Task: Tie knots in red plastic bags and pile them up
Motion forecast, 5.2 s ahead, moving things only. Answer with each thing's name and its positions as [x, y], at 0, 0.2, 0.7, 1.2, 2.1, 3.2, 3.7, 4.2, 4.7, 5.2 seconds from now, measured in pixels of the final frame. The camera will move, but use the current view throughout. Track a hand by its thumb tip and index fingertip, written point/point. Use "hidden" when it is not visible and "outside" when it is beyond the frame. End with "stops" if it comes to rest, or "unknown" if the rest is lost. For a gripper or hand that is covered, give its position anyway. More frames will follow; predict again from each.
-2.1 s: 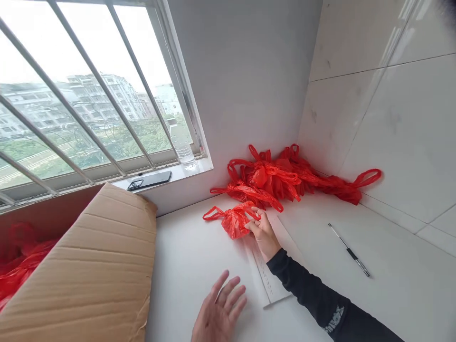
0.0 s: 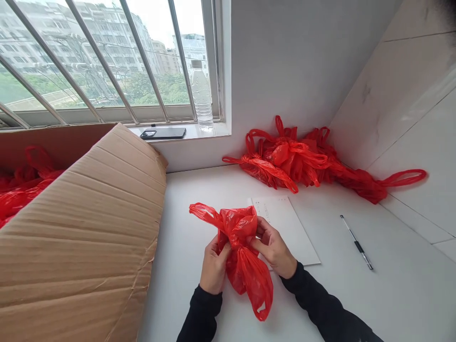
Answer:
knotted red plastic bag: [238, 247] [239, 248] [235, 244] [237, 239] [245, 242] [231, 235] [237, 232] [244, 243] [252, 242] [249, 236]
left hand: [235, 240]/[236, 232] [236, 239]/[237, 232] [233, 241]/[231, 226] [232, 238]/[230, 226] [238, 243]/[236, 228] [232, 239]/[226, 226] [237, 240]/[233, 224] [244, 252]/[242, 234] [250, 251]/[256, 248] [253, 258]/[253, 238]
right hand: [248, 238]/[245, 221] [247, 237]/[244, 221] [242, 246]/[246, 215] [254, 226]/[250, 216] [258, 227]/[254, 213] [249, 232]/[242, 229] [254, 231]/[249, 226] [258, 224]/[247, 221] [267, 220]/[264, 205] [262, 223]/[258, 210]

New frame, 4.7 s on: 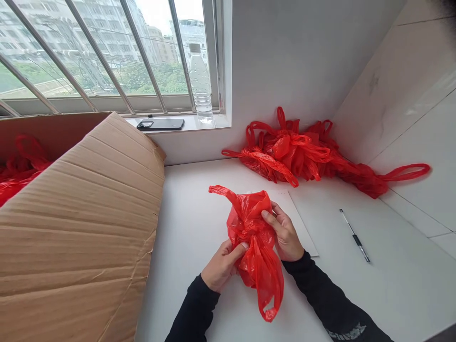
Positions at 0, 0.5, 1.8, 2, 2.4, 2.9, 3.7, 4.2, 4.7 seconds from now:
knotted red plastic bag: [250, 234] [247, 228] [246, 227] [245, 226] [243, 225] [245, 227] [249, 221] stops
left hand: [248, 243]/[254, 240] [251, 250]/[251, 230] [248, 240]/[244, 225] [246, 238]/[245, 229] [238, 232]/[240, 230] [239, 232]/[242, 232] [239, 233]/[235, 235] [252, 245]/[245, 223] [249, 244]/[246, 230]
right hand: [265, 212]/[263, 198] [261, 215]/[257, 203] [255, 222]/[255, 208] [255, 222]/[255, 212] [252, 225]/[253, 210] [252, 225]/[250, 214] [258, 217]/[254, 208] [259, 219]/[258, 208] [258, 222]/[257, 211]

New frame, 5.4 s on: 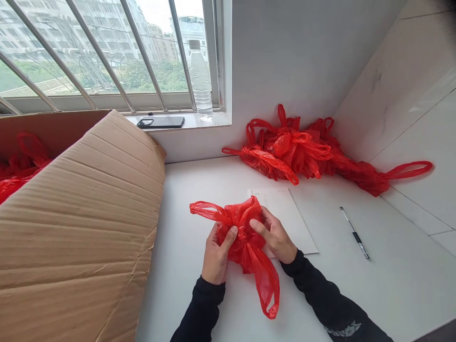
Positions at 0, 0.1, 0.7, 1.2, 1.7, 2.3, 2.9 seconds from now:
knotted red plastic bag: [242, 231] [239, 228] [239, 234] [241, 234] [242, 232] [235, 232] [213, 202]
left hand: [237, 227]/[235, 219] [232, 224]/[232, 218] [236, 227]/[235, 224] [241, 232]/[238, 224] [241, 234]/[237, 217] [217, 227]/[206, 208] [213, 205]/[215, 194]
right hand: [253, 221]/[248, 214] [250, 227]/[247, 206] [250, 224]/[252, 200] [252, 222]/[254, 205] [256, 217]/[255, 200] [247, 227]/[251, 198] [251, 222]/[247, 206]

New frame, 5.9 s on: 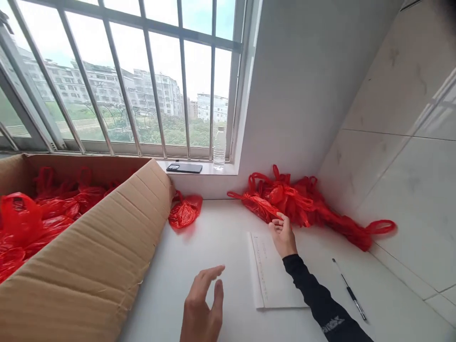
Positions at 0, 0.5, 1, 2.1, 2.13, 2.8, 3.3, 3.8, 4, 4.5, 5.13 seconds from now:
knotted red plastic bag: [261, 207] [258, 203] [217, 271] [230, 272] [230, 272] [236, 265] [235, 263] [236, 261] [235, 259] [237, 258] [238, 264]
left hand: [223, 282]/[226, 268] [223, 264]/[228, 258] [212, 258]/[223, 259] [226, 261]/[231, 263] [229, 263]/[231, 264] [243, 275]/[233, 277] [239, 271]/[230, 271] [233, 267]/[234, 260] [239, 273]/[233, 258] [243, 276]/[237, 256] [244, 280]/[238, 266]
right hand: [272, 223]/[277, 214] [260, 200]/[258, 200] [248, 253]/[242, 241] [249, 261]/[242, 255] [246, 264]/[241, 256] [251, 258]/[247, 259] [250, 260]/[244, 258] [249, 263]/[247, 264] [249, 263]/[246, 262] [253, 259]/[249, 257] [249, 268]/[244, 258]

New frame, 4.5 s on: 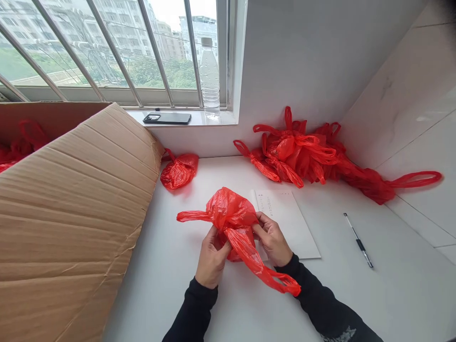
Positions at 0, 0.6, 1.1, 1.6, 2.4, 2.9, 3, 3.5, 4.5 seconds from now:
knotted red plastic bag: [232, 222] [234, 228] [233, 231] [235, 233] [244, 231] [241, 231] [239, 231] [233, 225] [229, 218]
left hand: [240, 240]/[233, 220] [240, 244]/[233, 230] [239, 242]/[233, 222] [240, 237]/[233, 222] [241, 239]/[231, 215] [236, 234]/[236, 225] [235, 234]/[235, 224] [225, 228]/[224, 221] [232, 234]/[224, 217]
right hand: [251, 223]/[246, 221] [246, 233]/[240, 222] [246, 230]/[243, 224] [246, 227]/[243, 224] [256, 218]/[250, 217] [253, 224]/[246, 211] [252, 225]/[245, 211] [237, 247]/[236, 216] [239, 241]/[242, 211]

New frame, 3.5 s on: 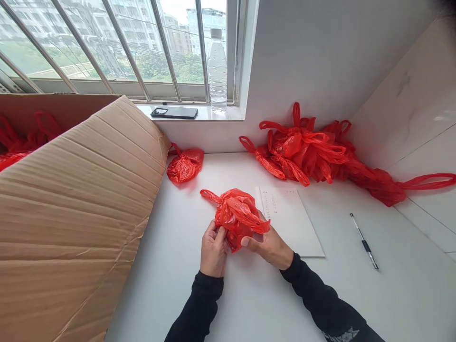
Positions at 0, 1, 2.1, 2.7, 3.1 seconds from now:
knotted red plastic bag: [237, 218] [233, 210] [235, 208] [235, 213] [234, 214]
left hand: [229, 219]/[228, 213] [236, 226]/[228, 209] [238, 227]/[227, 211] [231, 224]/[225, 219] [231, 222]/[225, 216]
right hand: [241, 239]/[240, 209] [242, 233]/[246, 204] [246, 227]/[244, 209] stops

